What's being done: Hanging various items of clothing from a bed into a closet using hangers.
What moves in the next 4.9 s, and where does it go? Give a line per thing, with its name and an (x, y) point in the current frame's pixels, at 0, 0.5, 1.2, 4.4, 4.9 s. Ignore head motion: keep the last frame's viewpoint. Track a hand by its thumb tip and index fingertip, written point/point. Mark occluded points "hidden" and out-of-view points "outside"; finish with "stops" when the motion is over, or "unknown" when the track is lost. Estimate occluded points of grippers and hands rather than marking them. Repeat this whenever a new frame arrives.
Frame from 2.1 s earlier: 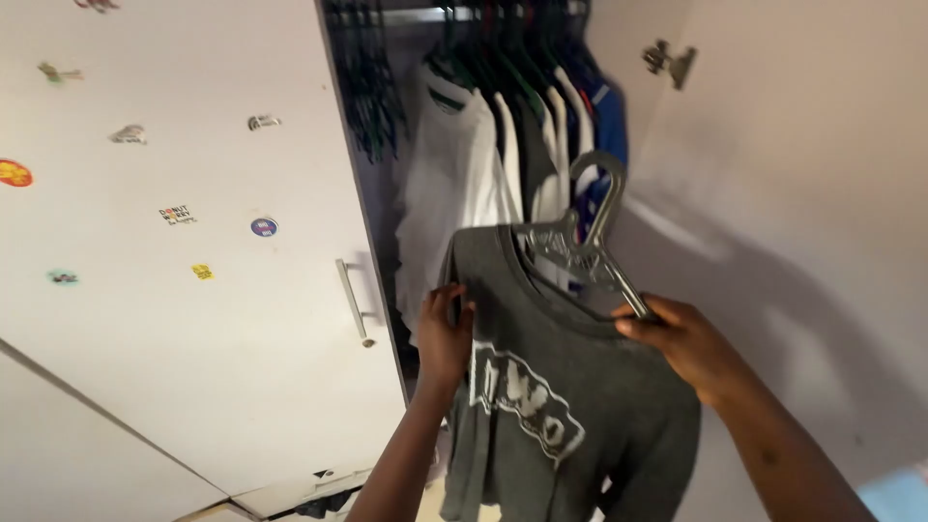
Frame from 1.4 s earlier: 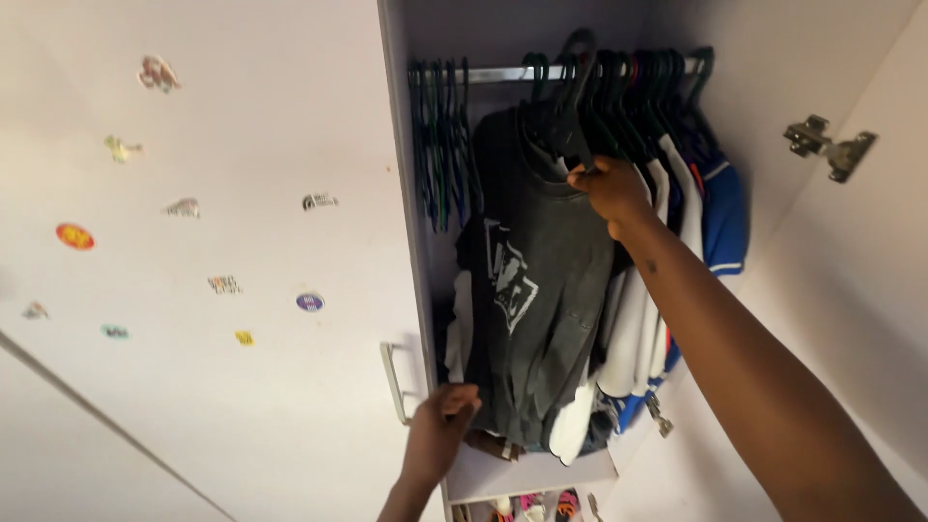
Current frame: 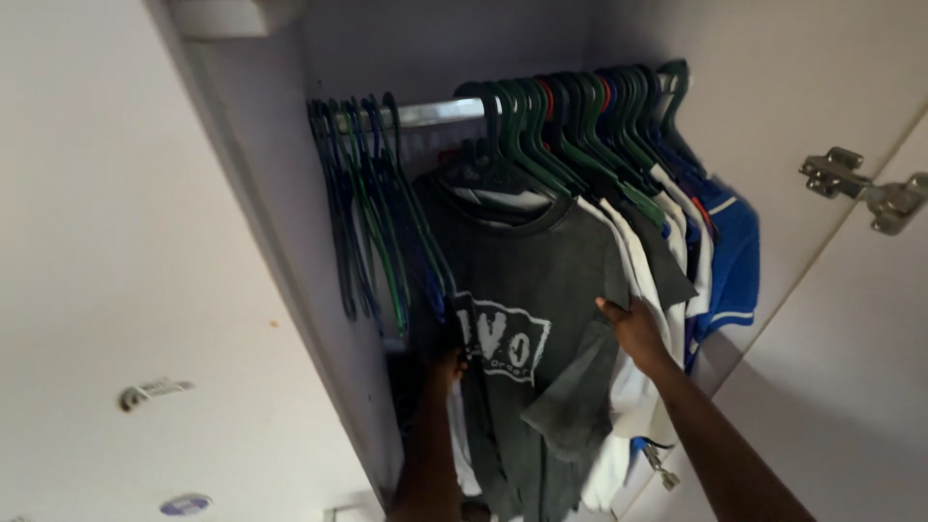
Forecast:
dark grey nWo T-shirt: (522, 341) (519, 304) (454, 265) (496, 291) (496, 291)
grey-green plastic hanger: hidden hidden hidden (684, 467) outside
left hand: (450, 337)/(438, 332) (403, 271)/(388, 270) (456, 265)/(454, 269) unknown
right hand: (600, 301)/(604, 307) (605, 337)/(606, 328) (567, 365)/(577, 328) outside outside

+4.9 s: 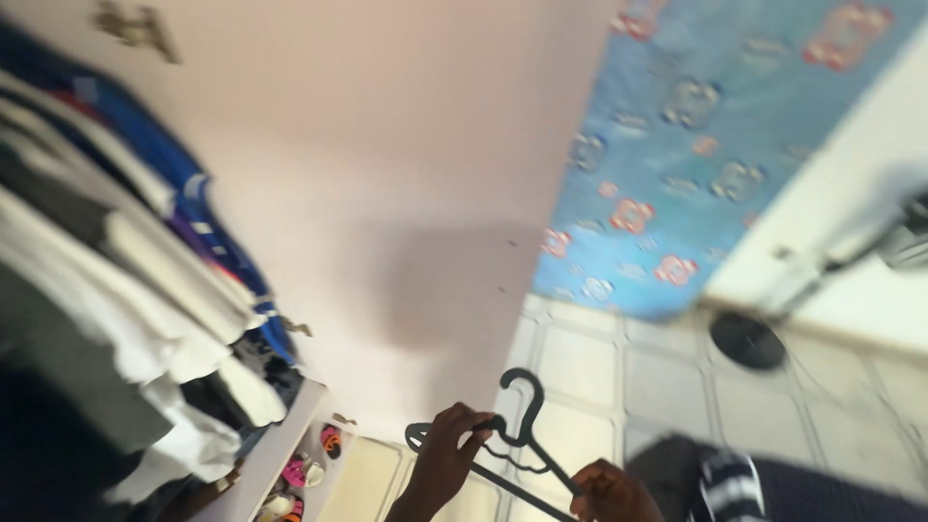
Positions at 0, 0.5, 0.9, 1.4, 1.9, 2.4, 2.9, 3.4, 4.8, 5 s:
grey-green plastic hanger: (510, 447) outside outside outside outside outside outside outside outside outside
left hand: (487, 439)/(488, 421) outside outside outside outside outside outside outside outside outside
right hand: (585, 490)/(574, 480) outside outside outside outside outside outside outside outside outside

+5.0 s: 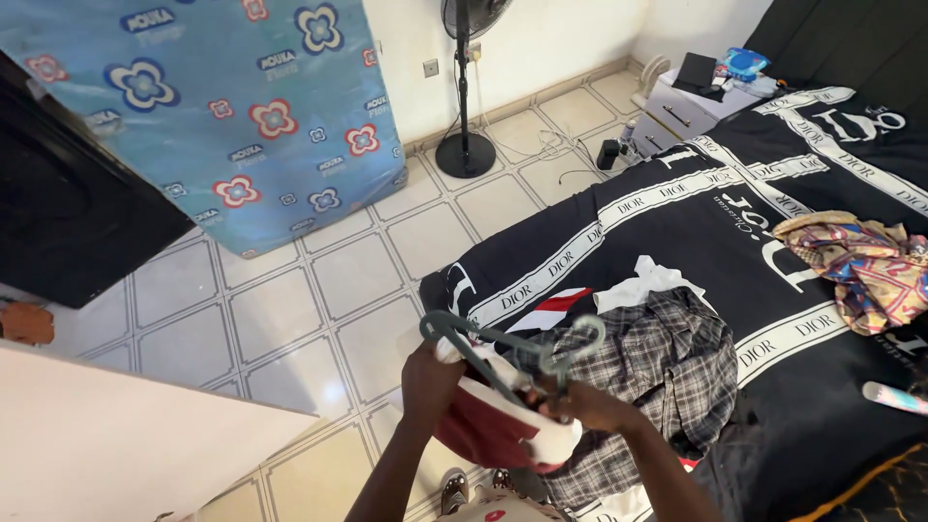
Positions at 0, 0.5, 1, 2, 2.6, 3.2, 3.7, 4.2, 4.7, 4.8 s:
grey-green plastic hanger: (515, 355) (525, 395) (530, 373) (504, 367) (504, 381) (410, 376) (275, 465) outside outside outside
maroon and white shirt: (493, 421) (503, 415) (497, 414) (495, 403) (516, 440) (465, 415) (394, 447) outside outside outside
left hand: (463, 358)/(453, 345) (463, 366)/(471, 353) (448, 337)/(457, 346) (438, 350)/(428, 333) (466, 402)/(466, 377) (372, 408)/(367, 420) (234, 518)/(225, 518) outside outside outside
right hand: (543, 407)/(533, 390) (548, 419)/(542, 406) (539, 395)/(535, 385) (544, 381)/(538, 369) (538, 383)/(533, 368) (535, 344)/(526, 340) (421, 363)/(416, 360) outside/(228, 490) outside outside

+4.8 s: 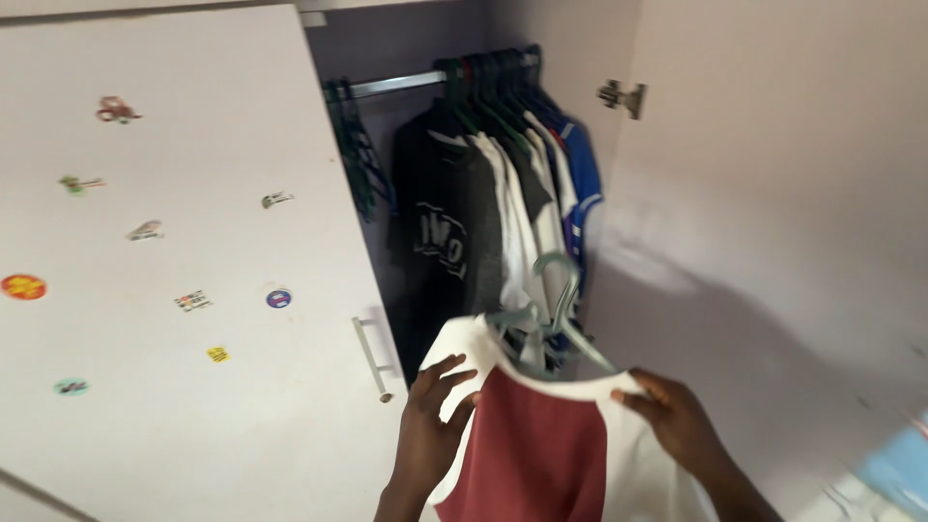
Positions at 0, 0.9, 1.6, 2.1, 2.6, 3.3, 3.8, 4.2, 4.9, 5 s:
grey-green plastic hanger: (551, 326) (474, 95) (456, 116) (456, 116) (456, 116) hidden hidden hidden hidden hidden
maroon and white shirt: (534, 449) (497, 262) (483, 276) (483, 276) (483, 276) (483, 276) (483, 276) hidden hidden hidden
green plastic hanger: hidden hidden hidden (417, 152) (477, 147) (614, 448) outside outside hidden hidden
left hand: (479, 396)/(474, 371) (504, 346)/(496, 331) (465, 394)/(467, 384) unknown
right hand: (613, 399)/(619, 395) (490, 124)/(495, 113) (424, 176)/(426, 161) (425, 153)/(420, 145) (501, 192)/(498, 168) (669, 502)/(660, 478) outside outside unknown

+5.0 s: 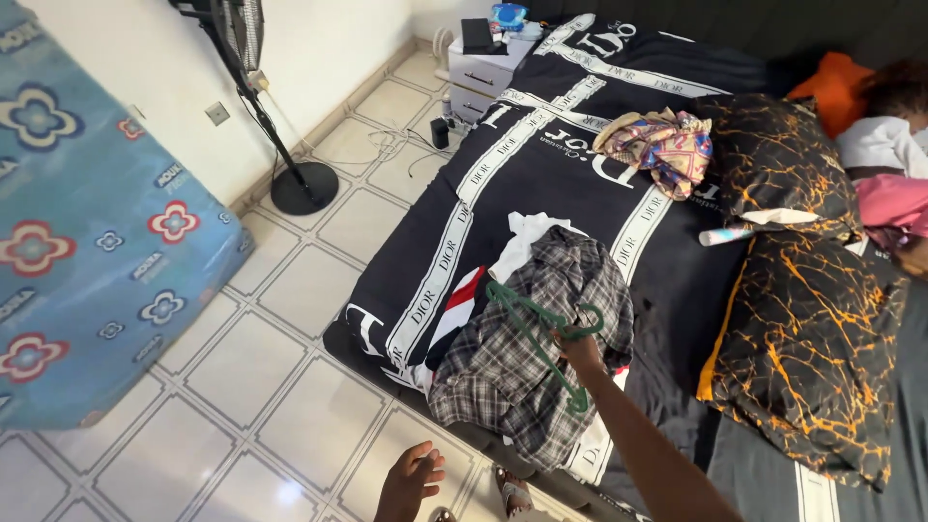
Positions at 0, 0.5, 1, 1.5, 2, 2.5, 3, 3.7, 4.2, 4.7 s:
green plastic hanger: (548, 336) (544, 353) (503, 400) (572, 278) (488, 323) (531, 279) (521, 309) (469, 324) (455, 356) (442, 349)
grey plaid shirt: (529, 345) (527, 360) (546, 358) (536, 370) (544, 383) (540, 379) (543, 394) (520, 403) (474, 419) (440, 432)
left hand: (432, 452)/(430, 447) (421, 439)/(421, 438) (500, 381)/(499, 378) (463, 393)/(462, 388) (483, 388)/(475, 396) (457, 377)/(456, 383) (484, 399)/(477, 414) (433, 389)/(423, 378) (379, 400)/(367, 398) (364, 433)/(363, 434)
right hand: (559, 333)/(559, 332) (552, 362)/(545, 353) (520, 414)/(507, 409) (584, 303)/(577, 299) (507, 320)/(498, 322) (541, 287)/(531, 292) (535, 309)/(525, 312) (494, 330)/(487, 331) (484, 353)/(471, 348) (472, 339)/(464, 335)

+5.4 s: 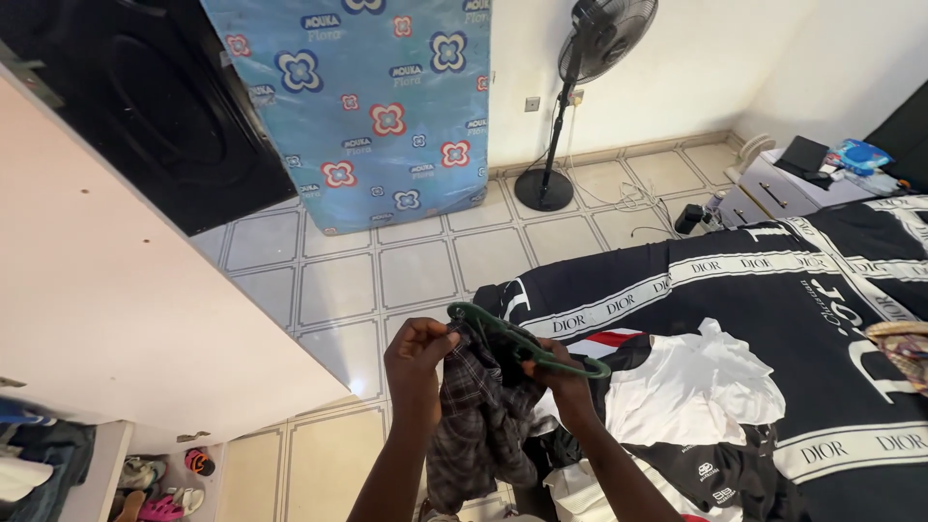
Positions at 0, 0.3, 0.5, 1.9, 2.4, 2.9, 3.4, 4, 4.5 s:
green plastic hanger: (519, 342) (505, 342) (529, 328) (464, 348) (446, 362) (470, 359) (468, 369) (506, 330) (455, 329)
grey plaid shirt: (481, 413) (462, 418) (447, 403) (402, 423) (392, 404) (423, 398) (459, 418) (445, 403) (441, 392)
left hand: (451, 337)/(441, 330) (421, 331)/(411, 325) (390, 327)/(378, 320) (331, 344)/(321, 334) (328, 331)/(317, 320) (310, 341)/(313, 337) (400, 344)/(400, 365) (396, 324)/(407, 321) (447, 357)/(439, 349)
right hand: (533, 366)/(532, 343) (531, 369)/(525, 361) (536, 368)/(530, 365) (486, 373)/(490, 368) (478, 381)/(475, 373) (496, 361)/(495, 364) (513, 381)/(513, 356) (519, 338)/(516, 321) (471, 336)/(459, 314)

